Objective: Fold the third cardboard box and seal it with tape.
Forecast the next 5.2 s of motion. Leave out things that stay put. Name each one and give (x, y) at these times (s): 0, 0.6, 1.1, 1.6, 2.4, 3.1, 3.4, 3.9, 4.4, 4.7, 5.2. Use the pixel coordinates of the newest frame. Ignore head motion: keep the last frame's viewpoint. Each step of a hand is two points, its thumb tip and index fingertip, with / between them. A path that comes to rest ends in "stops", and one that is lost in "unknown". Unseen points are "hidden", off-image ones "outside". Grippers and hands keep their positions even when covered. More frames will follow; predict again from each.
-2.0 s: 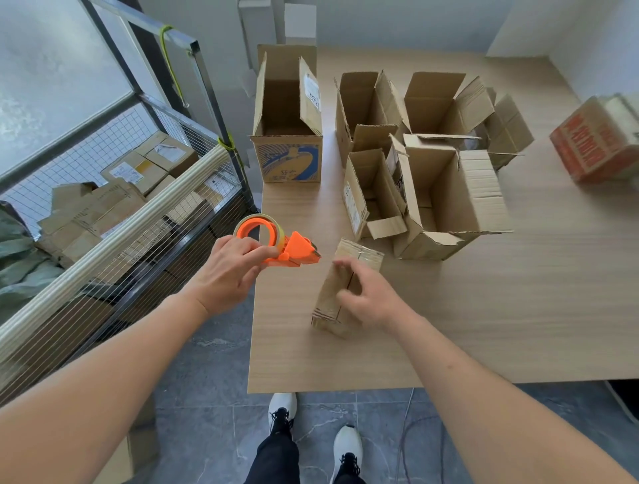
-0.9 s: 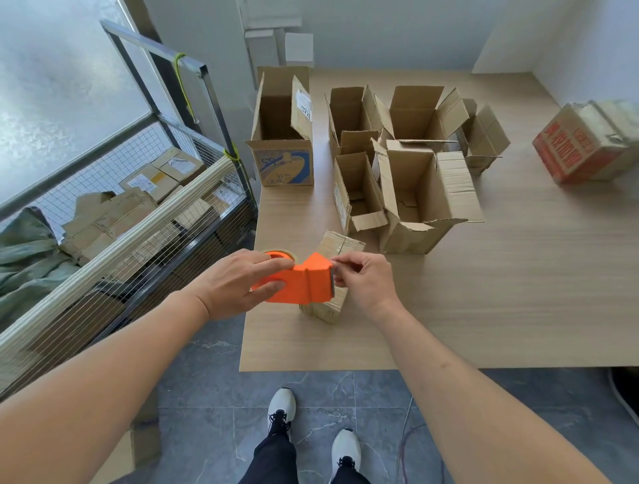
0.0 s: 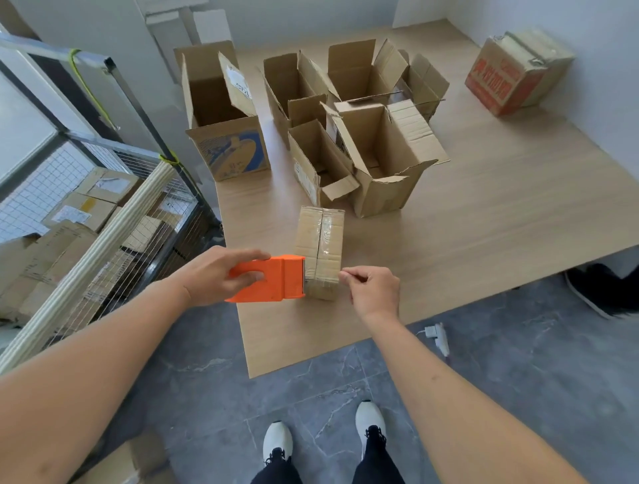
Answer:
orange tape dispenser: (268, 279) (271, 282) (276, 285) (263, 285) (250, 288) (258, 294) (254, 307) (242, 282) (221, 243) (220, 240) (222, 248)
small closed cardboard box with clear tape: (319, 251) (319, 251) (322, 247) (315, 248) (310, 243) (306, 241) (307, 240) (298, 243) (306, 251) (303, 253) (294, 254)
left hand: (260, 274)/(269, 259) (263, 276)/(274, 263) (270, 280)/(280, 269) (254, 280)/(263, 270) (247, 277)/(253, 268) (258, 279)/(263, 268) (255, 290)/(258, 283) (237, 274)/(241, 266) (212, 253)/(217, 241) (203, 263)/(214, 254) (198, 271)/(213, 262)
right hand: (341, 272)/(342, 271) (337, 274)/(348, 268) (326, 278)/(328, 277) (337, 280)/(336, 285) (349, 284)/(334, 281) (292, 271)/(338, 243) (294, 271)/(339, 242) (292, 284)/(329, 240) (303, 279)/(315, 238) (262, 286)/(312, 247) (304, 295)/(296, 244)

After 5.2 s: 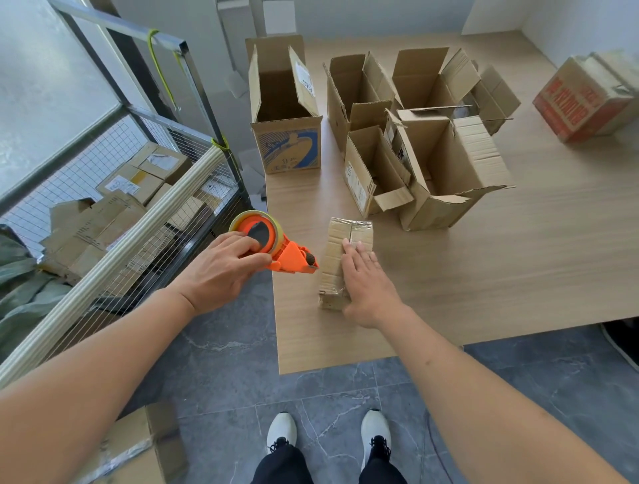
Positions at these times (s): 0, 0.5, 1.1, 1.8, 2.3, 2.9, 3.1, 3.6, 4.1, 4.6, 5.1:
orange tape dispenser: (276, 247) (293, 275) (297, 283) (297, 296) (278, 286) (280, 289) (282, 293) (280, 310) (289, 295) (286, 298) (282, 299)
left hand: (250, 265)/(266, 259) (257, 287)/(283, 288) (261, 297)/(288, 294) (247, 309)/(285, 308) (253, 298)/(270, 294) (254, 300)/(267, 297) (257, 302)/(269, 297) (268, 315)/(279, 290) (277, 299)/(275, 283) (277, 303)/(264, 297) (272, 302)/(263, 295)
right hand: (345, 302)/(344, 250) (337, 236)/(309, 221) (317, 248)/(299, 240) (304, 254)/(302, 257) (322, 255)/(318, 260) (309, 262)/(310, 257) (319, 267)/(316, 256) (332, 285)/(335, 288) (346, 283)/(350, 288) (369, 298)/(371, 303) (367, 298)/(365, 302)

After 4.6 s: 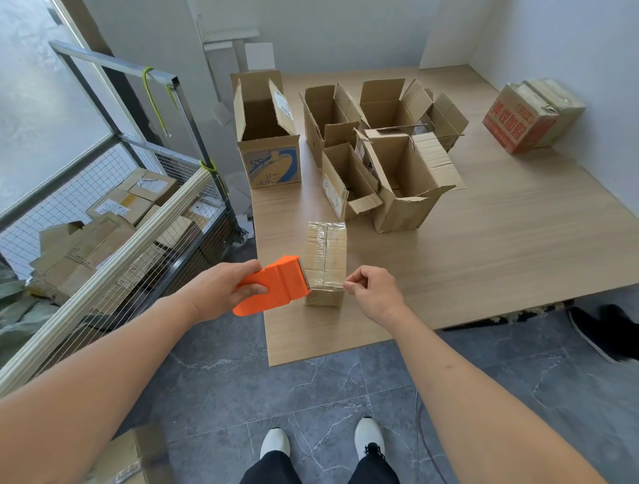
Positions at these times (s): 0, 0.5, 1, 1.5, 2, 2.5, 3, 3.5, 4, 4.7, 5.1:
orange tape dispenser: (273, 285) (268, 290) (269, 288) (270, 286) (271, 288) (278, 287) (266, 294) (283, 296) (284, 294) (282, 296) (263, 311)
left hand: (265, 289)/(253, 286) (260, 290)/(252, 286) (263, 287)/(258, 283) (263, 285)/(258, 281) (266, 286)/(263, 282) (271, 286)/(265, 284) (262, 289)/(257, 287) (289, 283)/(284, 280) (297, 276)/(289, 273) (293, 279)/(285, 271) (269, 292)/(260, 298)
right hand: (346, 285)/(348, 288) (345, 287)/(343, 290) (345, 289)/(344, 278) (345, 286)/(347, 291) (344, 283)/(354, 281) (344, 286)/(337, 287) (360, 286)/(347, 287) (310, 286)/(325, 276) (332, 283)/(325, 284) (333, 294)/(327, 290) (335, 293)/(329, 291)

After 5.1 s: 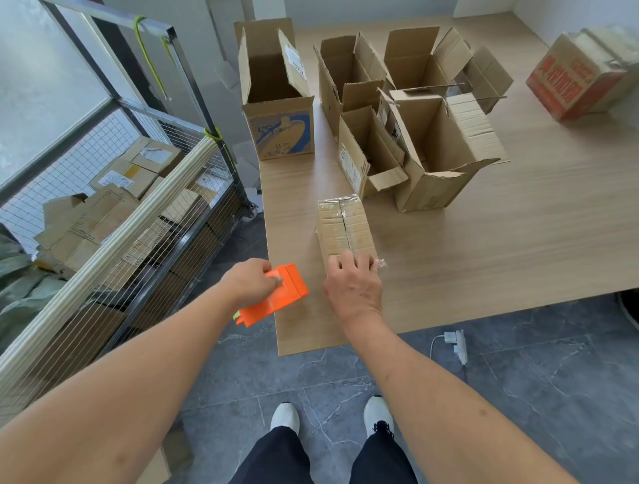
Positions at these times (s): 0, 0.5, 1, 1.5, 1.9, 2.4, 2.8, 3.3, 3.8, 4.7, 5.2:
orange tape dispenser: (273, 296) (292, 260) (310, 269) (315, 257) (309, 273) stops
small closed cardboard box with clear tape: (345, 237) (349, 233) (368, 236) (368, 238) (370, 237) (372, 239) (387, 243) (407, 249) (422, 266) (408, 265) (398, 267)
left hand: (279, 278)/(269, 284) (296, 269)/(296, 265) (323, 280)/(320, 265) (337, 272)/(328, 257) (371, 283)/(371, 264) (367, 281)/(374, 267) (378, 280)/(391, 267) (399, 283)/(421, 272) (389, 268)/(405, 247) (393, 302)/(396, 281) (403, 321)/(394, 291)
right hand: (352, 282)/(346, 280) (350, 271)/(350, 244) (365, 279)/(372, 247) (360, 290)/(370, 245) (384, 284)/(391, 249) (397, 262)/(407, 268) (423, 274)/(422, 274) (415, 290)/(432, 257) (463, 276)/(443, 266) (420, 319)/(405, 280) (408, 310)/(405, 283)

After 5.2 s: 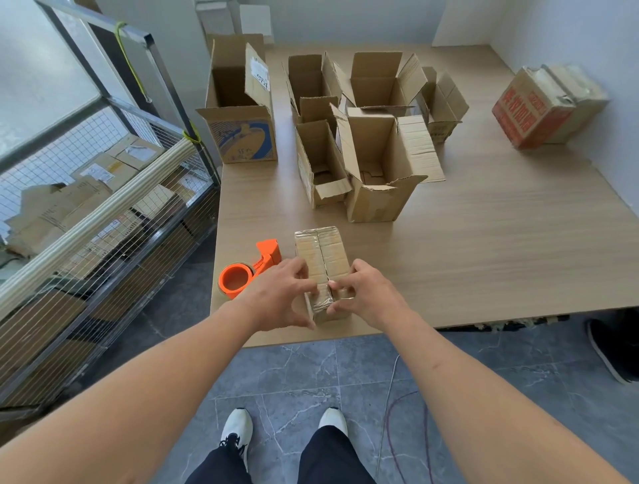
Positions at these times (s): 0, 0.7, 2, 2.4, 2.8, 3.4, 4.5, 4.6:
small closed cardboard box with clear tape: (323, 270) (325, 268) (396, 203) (508, 192) (608, 205) (616, 168) (588, 159) (584, 159)
left hand: (316, 322)/(315, 293) (291, 289)/(305, 255) (305, 167)/(325, 124) (477, 146)/(486, 104) (632, 151)/(622, 108) (623, 115)/(609, 99) (621, 128)/(600, 120) (610, 132)/(591, 124)
right hand: (327, 312)/(330, 287) (306, 309)/(331, 276) (334, 187)/(396, 149) (510, 180)/(579, 121) outside outside (629, 143)/(635, 125) (619, 142)/(628, 125)

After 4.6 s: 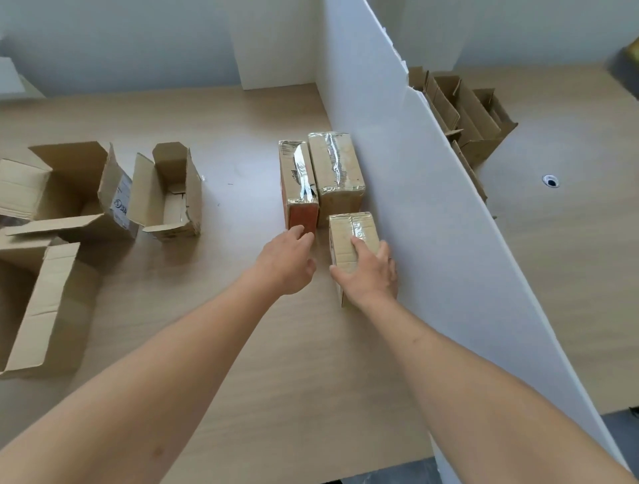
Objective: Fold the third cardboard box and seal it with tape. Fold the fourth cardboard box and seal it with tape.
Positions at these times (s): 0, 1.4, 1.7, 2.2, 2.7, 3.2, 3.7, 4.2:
small closed cardboard box with clear tape: (355, 252) (360, 240) stops
left hand: (312, 258)/(306, 240) (225, 294)/(215, 269) (111, 380)/(93, 348) outside outside outside outside outside
right hand: (331, 267)/(354, 237) (246, 293)/(252, 272) (151, 374)/(163, 335) outside outside outside outside outside

